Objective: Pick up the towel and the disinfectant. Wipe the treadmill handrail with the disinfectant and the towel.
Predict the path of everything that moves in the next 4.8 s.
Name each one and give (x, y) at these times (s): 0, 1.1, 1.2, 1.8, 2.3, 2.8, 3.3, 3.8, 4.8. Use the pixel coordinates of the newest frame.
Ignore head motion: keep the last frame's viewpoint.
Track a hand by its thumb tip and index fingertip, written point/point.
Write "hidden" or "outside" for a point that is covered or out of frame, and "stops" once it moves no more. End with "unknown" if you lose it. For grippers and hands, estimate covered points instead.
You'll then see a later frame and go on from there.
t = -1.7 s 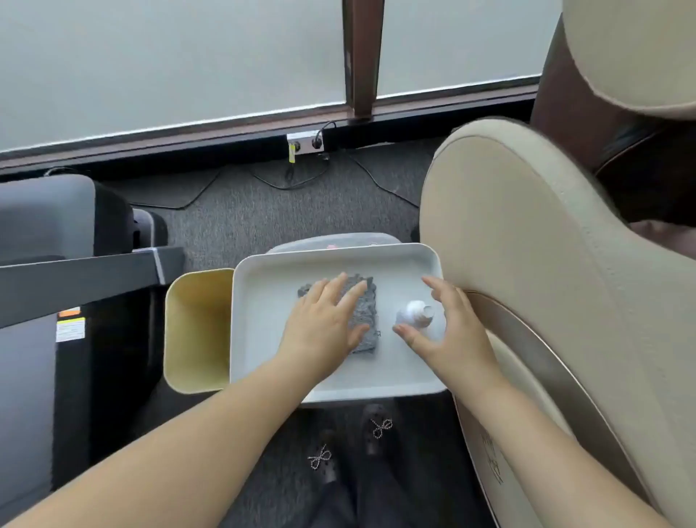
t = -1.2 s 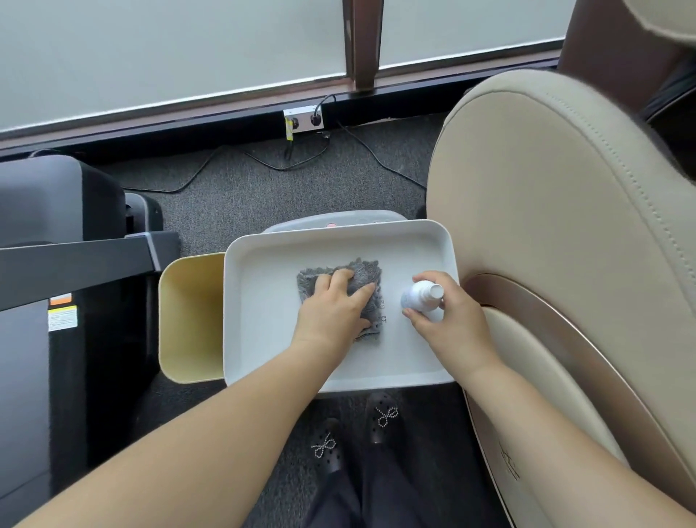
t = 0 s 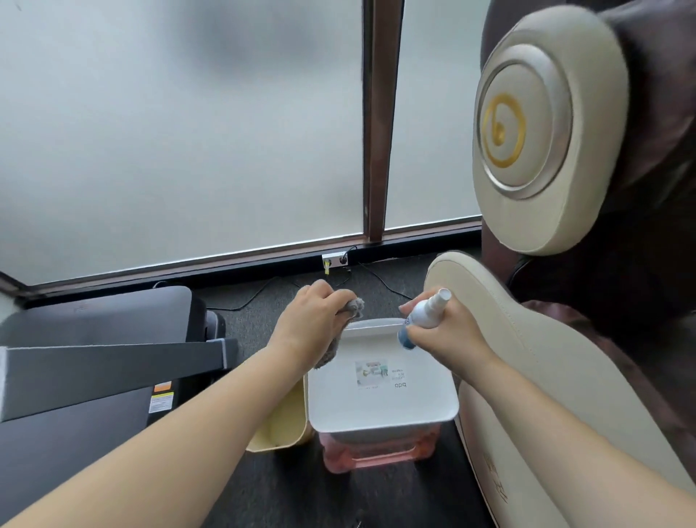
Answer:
gray towel: (341, 322) outside outside outside hidden hidden hidden hidden outside
white and blue disinfectant spray bottle: (423, 318) outside outside hidden hidden hidden hidden outside outside
left hand: (355, 306)/(352, 301) outside outside unknown
right hand: (415, 331)/(410, 311) outside outside unknown

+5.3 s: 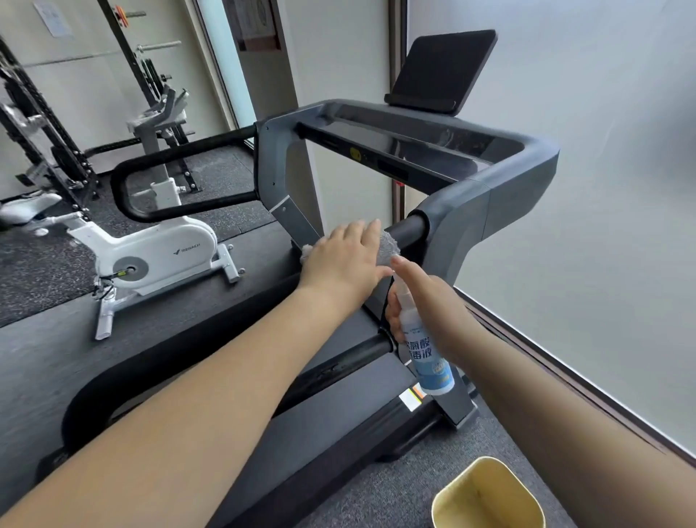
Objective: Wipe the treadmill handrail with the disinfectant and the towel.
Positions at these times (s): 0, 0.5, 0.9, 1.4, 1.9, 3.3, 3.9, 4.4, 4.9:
gray towel: (383, 248) (221, 327) (367, 255) (185, 348) (392, 245) (245, 325) (245, 427) (341, 370) (302, 390)
white and blue disinfectant spray bottle: (422, 343) (405, 345) (404, 345) (395, 347) (416, 354) (360, 410) (366, 486) (377, 455) (391, 429)
left hand: (390, 263)/(372, 211) (240, 344)/(223, 290) (375, 277)/(349, 242) (210, 375)/(203, 314) (389, 264)/(371, 229) (244, 351)/(242, 283) (247, 452)/(234, 401) (340, 388)/(334, 343) (317, 408)/(285, 382)
right hand: (388, 259)/(395, 311) (370, 263)/(380, 314) (374, 261)/(380, 312) (365, 263)/(373, 316) (387, 271)/(394, 323) (332, 316)/(338, 376) (334, 392)/(341, 452) (350, 380)/(356, 433) (366, 361)/(373, 406)

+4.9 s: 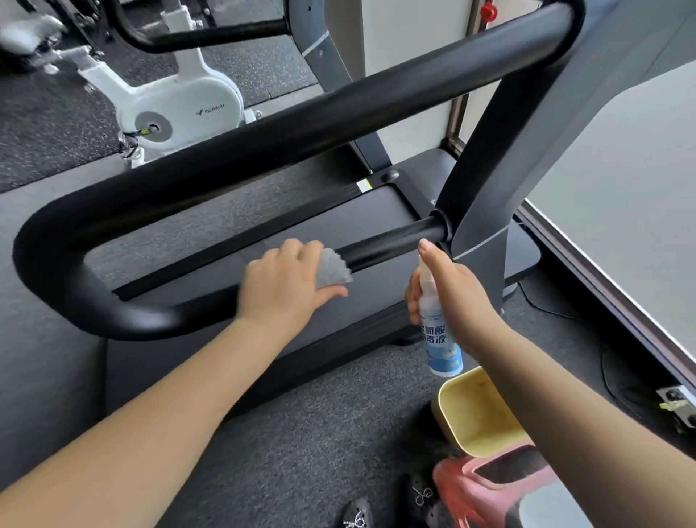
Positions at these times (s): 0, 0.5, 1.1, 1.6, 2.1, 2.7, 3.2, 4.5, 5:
gray towel: (329, 269) (357, 259) (230, 303) (355, 262) (379, 250) (427, 225) (275, 287) (173, 317) (157, 192)
white and blue disinfectant spray bottle: (437, 328) (458, 316) (394, 325) (475, 316) (468, 324) (452, 326) (384, 352) (302, 389) (302, 383)
left hand: (346, 291)/(310, 257) (356, 287)/(350, 237) (230, 332)/(224, 277) (374, 285)/(349, 226) (387, 268)/(373, 223) (426, 238)/(421, 200) (268, 319)/(274, 258) (126, 252)/(161, 254) (153, 242)/(106, 138)
right hand: (417, 244)/(417, 298) (437, 238)/(436, 287) (357, 243)/(364, 295) (459, 228)/(453, 281) (452, 236)/(450, 292) (433, 239)/(429, 293) (361, 258)/(361, 318) (276, 273)/(276, 348) (275, 257)/(271, 344)

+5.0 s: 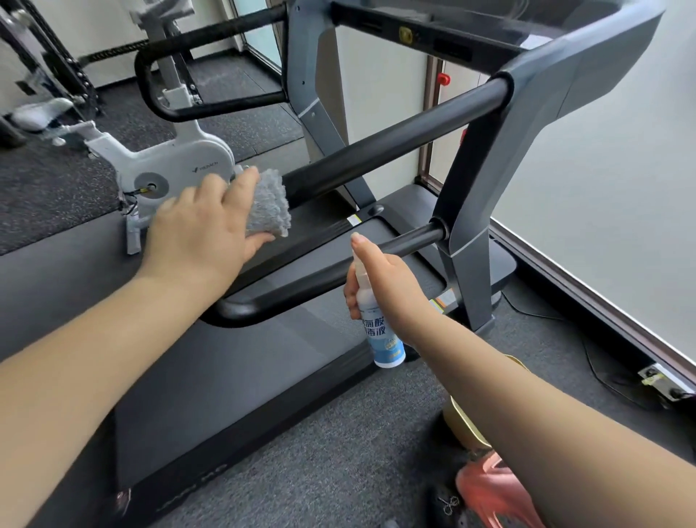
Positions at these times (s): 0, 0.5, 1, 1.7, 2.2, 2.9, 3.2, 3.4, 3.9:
gray towel: (266, 204) (314, 187) (324, 238) (240, 366) (156, 416) outside outside (42, 296) (100, 227)
white and blue disinfectant spray bottle: (377, 319) (387, 316) (419, 311) (336, 406) (235, 491) (47, 429) (38, 382) (57, 334) (119, 259)
left hand: (262, 238)/(239, 171) (313, 212)/(294, 144) (300, 265)/(315, 213) (245, 367)/(247, 352) (157, 419)/(165, 385) outside outside/(14, 321) (40, 296)/(55, 275) (99, 226)/(109, 207)
right hand: (351, 237)/(353, 295) (360, 233)/(364, 289) (393, 231)/(397, 287) (321, 332)/(321, 383) (214, 422)/(242, 443) (38, 380)/(51, 389) (41, 330)/(44, 345) (54, 281)/(65, 312) (128, 211)/(118, 245)

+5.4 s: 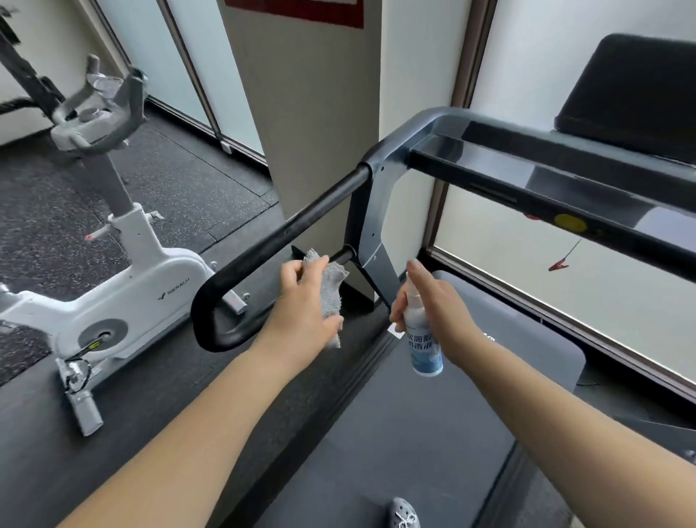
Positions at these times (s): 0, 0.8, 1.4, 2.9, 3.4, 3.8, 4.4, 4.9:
gray towel: (328, 292) (232, 215) (212, 211) (354, 177) (353, 180) (305, 212) (238, 262) (224, 281)
white and blue disinfectant spray bottle: (421, 332) (327, 269) (327, 248) (393, 212) (383, 215) (362, 227) (332, 255) (329, 270)
left hand: (340, 314)/(327, 254) (241, 224)/(235, 186) (220, 219)/(214, 186) (360, 192)/(341, 160) (350, 198)/(365, 174) (306, 231)/(320, 209) (242, 291)/(253, 255) (219, 304)/(237, 268)
right hand: (405, 260)/(399, 318) (303, 224)/(313, 264) (300, 210)/(310, 238) (380, 171)/(381, 200) (370, 174)/(372, 203) (351, 182)/(351, 214) (324, 206)/(322, 240) (321, 220)/(319, 255)

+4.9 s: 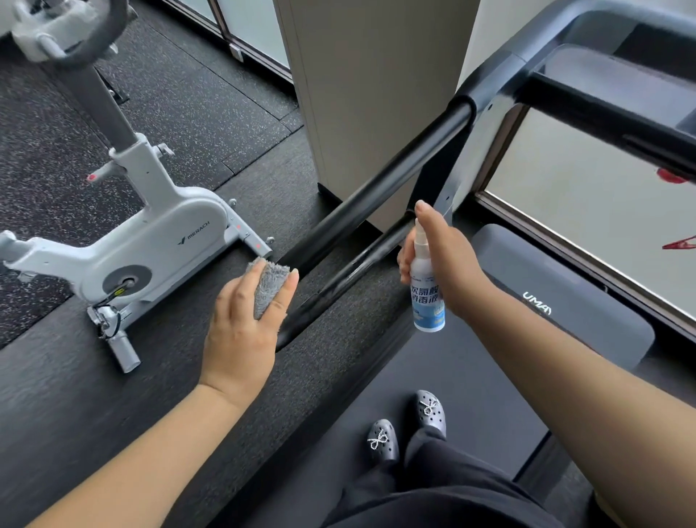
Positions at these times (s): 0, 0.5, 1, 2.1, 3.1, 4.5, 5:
gray towel: (269, 286) (357, 234) (326, 289) (314, 304) (395, 208) (294, 310) hidden
white and blue disinfectant spray bottle: (425, 286) (445, 296) (403, 317) (396, 305) (449, 267) (394, 317) (398, 323)
left hand: (262, 314)/(286, 270) (336, 255)/(373, 234) (359, 310)/(357, 284) (319, 334)/(327, 291) (416, 224)/(398, 198) (309, 331)/(297, 290) unknown
right hand: (415, 206)/(412, 263) (438, 217)/(430, 272) (365, 264)/(380, 307) (361, 261)/(373, 295) (434, 218)/(436, 253) (373, 259)/(379, 299) (378, 260)/(381, 303)

